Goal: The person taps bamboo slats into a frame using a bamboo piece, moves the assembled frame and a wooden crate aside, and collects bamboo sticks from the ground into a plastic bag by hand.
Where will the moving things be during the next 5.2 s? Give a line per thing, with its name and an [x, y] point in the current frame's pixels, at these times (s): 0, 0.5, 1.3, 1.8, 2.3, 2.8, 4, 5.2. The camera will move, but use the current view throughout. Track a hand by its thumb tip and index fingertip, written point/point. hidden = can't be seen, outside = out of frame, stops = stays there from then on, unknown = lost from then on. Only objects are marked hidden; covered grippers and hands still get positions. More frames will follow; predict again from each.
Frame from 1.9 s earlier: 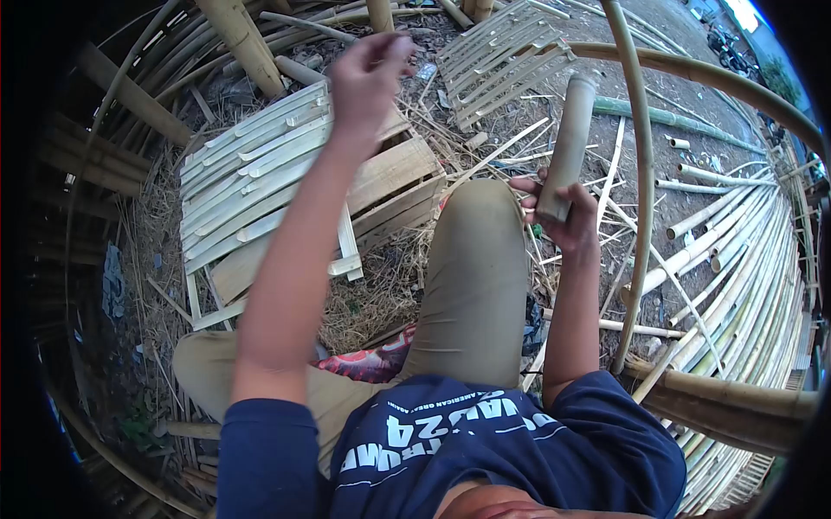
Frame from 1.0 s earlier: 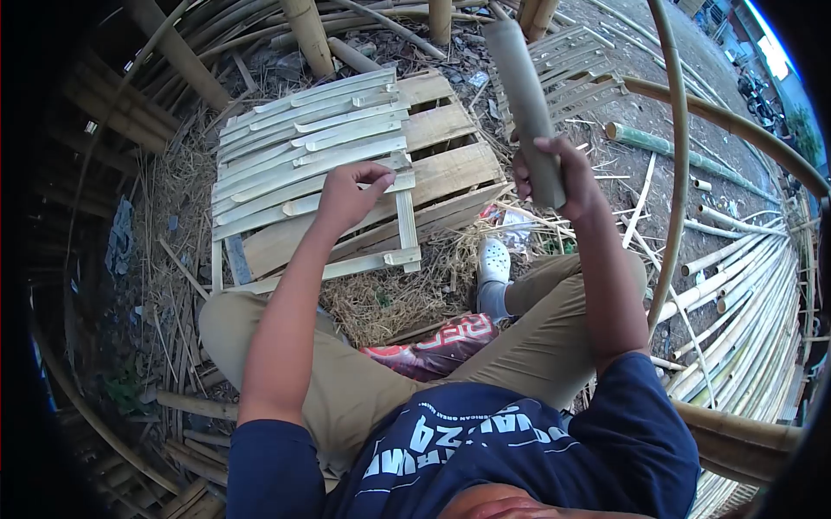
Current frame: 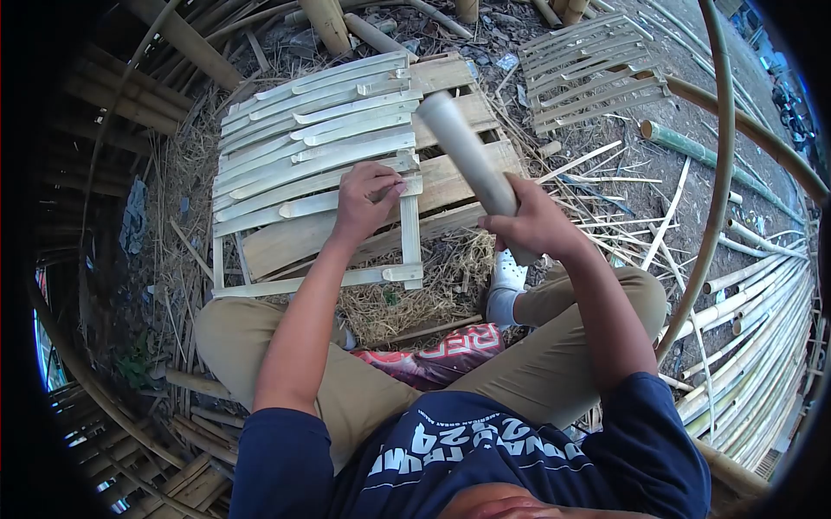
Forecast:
short thick bamboo tube: [475, 169] [444, 189] [447, 198] [444, 202] [441, 186] [466, 165] [440, 205] [440, 196]
right hand: [485, 221]/[488, 202] [478, 241]/[489, 211] [478, 243]/[491, 215] [474, 247]/[485, 218] [465, 247]/[480, 219] [464, 233]/[487, 198] [469, 252]/[485, 227] [472, 244]/[485, 217]

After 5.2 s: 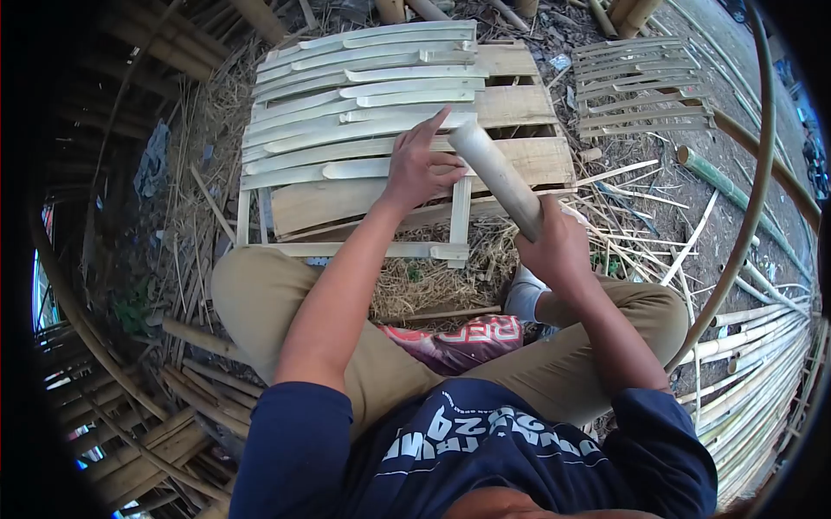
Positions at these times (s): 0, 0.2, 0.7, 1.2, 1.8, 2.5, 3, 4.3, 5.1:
short thick bamboo tube: [500, 179] [502, 186] [502, 181] [482, 174] [505, 113] [532, 98] [517, 115] [528, 84] [559, 81]
pale bamboo slat frame: [358, 138] [358, 138] [358, 138] [356, 139] [360, 116] stops
left hand: [462, 171]/[463, 146] [460, 169]/[457, 160] [461, 169]/[458, 158] [459, 175]/[457, 159] [468, 126]/[467, 111] [440, 118]/[440, 90] [427, 106]/[425, 77] [419, 98]/[409, 73] unknown
right hand: [524, 233]/[542, 209] [524, 237]/[542, 210] [508, 233]/[527, 211] [466, 234]/[478, 204] [488, 176]/[500, 145] [542, 158]/[553, 133] [538, 160]/[554, 137] [546, 142]/[557, 121] [539, 134]/[560, 122]

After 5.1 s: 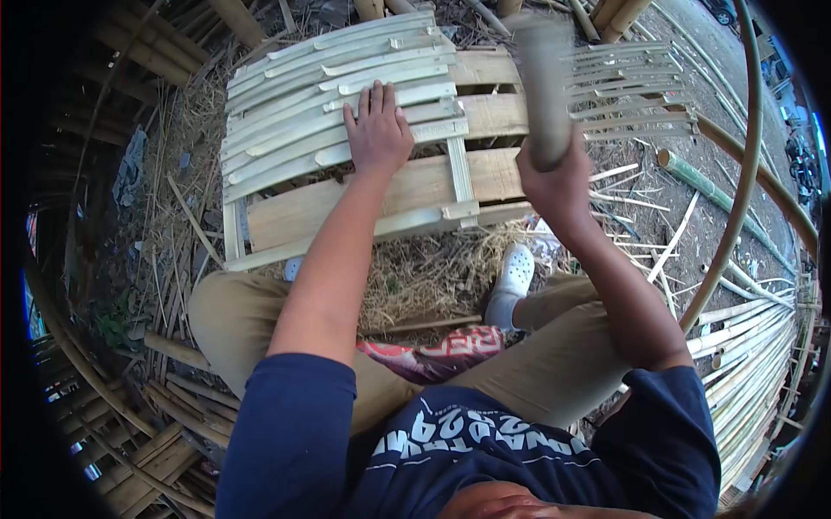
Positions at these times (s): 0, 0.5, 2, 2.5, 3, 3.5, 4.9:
short thick bamboo tube: [545, 93] [485, 138] [488, 140] [486, 135] [488, 111] [489, 145] [487, 147]
right hand: [523, 149]/[545, 136] [510, 188]/[525, 168] [513, 192]/[527, 176] [516, 185]/[531, 171] [500, 168]/[518, 155] [513, 193]/[528, 177] [514, 194]/[528, 180]

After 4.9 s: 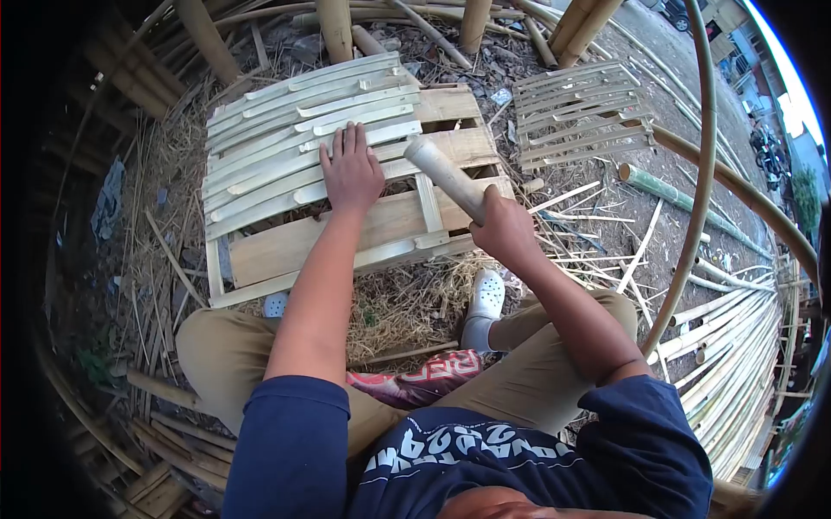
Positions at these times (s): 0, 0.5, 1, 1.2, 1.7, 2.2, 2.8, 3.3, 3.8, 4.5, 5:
short thick bamboo tube: [451, 180] [452, 184] [450, 183] [450, 184] [459, 185] [456, 186] [445, 187] [450, 181] [462, 163] [485, 151] [449, 187]
right hand: [478, 222]/[490, 207] [483, 219]/[495, 205] [477, 227]/[489, 211] [481, 222]/[493, 206] [484, 222]/[498, 207] [490, 216]/[499, 200] [485, 222]/[493, 208] [487, 223]/[497, 207] [484, 211]/[498, 195] [487, 204]/[508, 183] [487, 223]/[494, 202]

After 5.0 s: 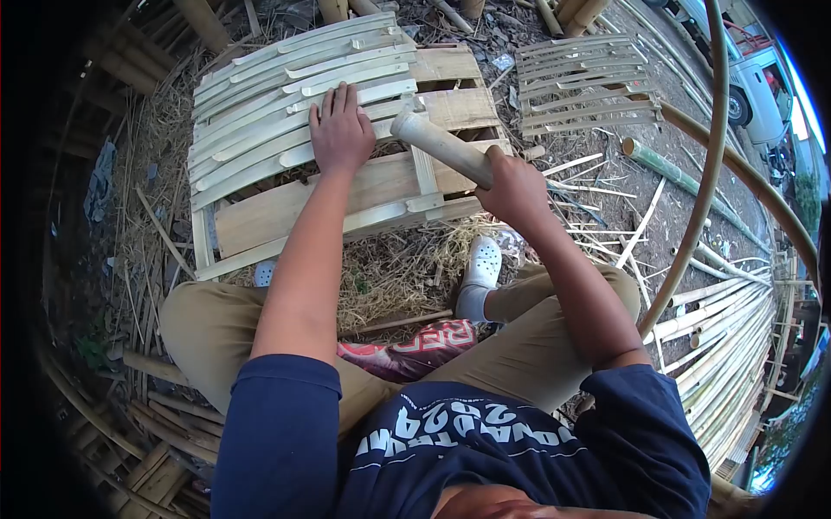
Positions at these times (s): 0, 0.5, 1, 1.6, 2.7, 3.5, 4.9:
short thick bamboo tube: [445, 148] [461, 135] [460, 144] [462, 108] [431, 153] [441, 148] [429, 131]
right hand: [485, 187]/[494, 165] [498, 179]/[506, 158] [495, 188]/[497, 169] [495, 161]/[508, 136] [468, 196]/[478, 172] [483, 191]/[486, 164] [485, 188]/[483, 167]

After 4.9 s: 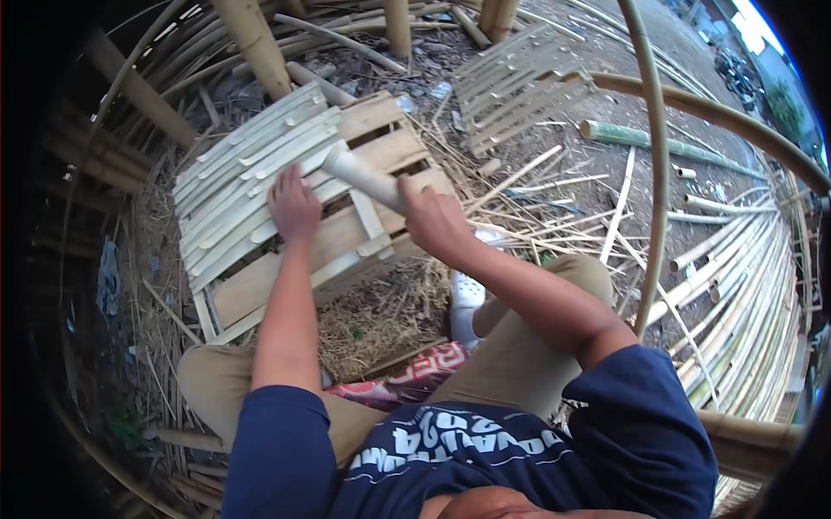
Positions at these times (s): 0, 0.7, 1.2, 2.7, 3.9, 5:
short thick bamboo tube: [369, 180] [348, 218] [369, 313] stops
left hand: [303, 184]/[296, 165] [350, 223]/[364, 215] [380, 341]/[378, 305] [213, 296]/[203, 293] [301, 243]/[282, 205] [304, 215]/[293, 190]
right hand: [419, 217]/[411, 199] [370, 305]/[372, 250] [416, 225]/[426, 208] [353, 214]/[376, 203] [321, 166]/[356, 159] [322, 161]/[353, 155]

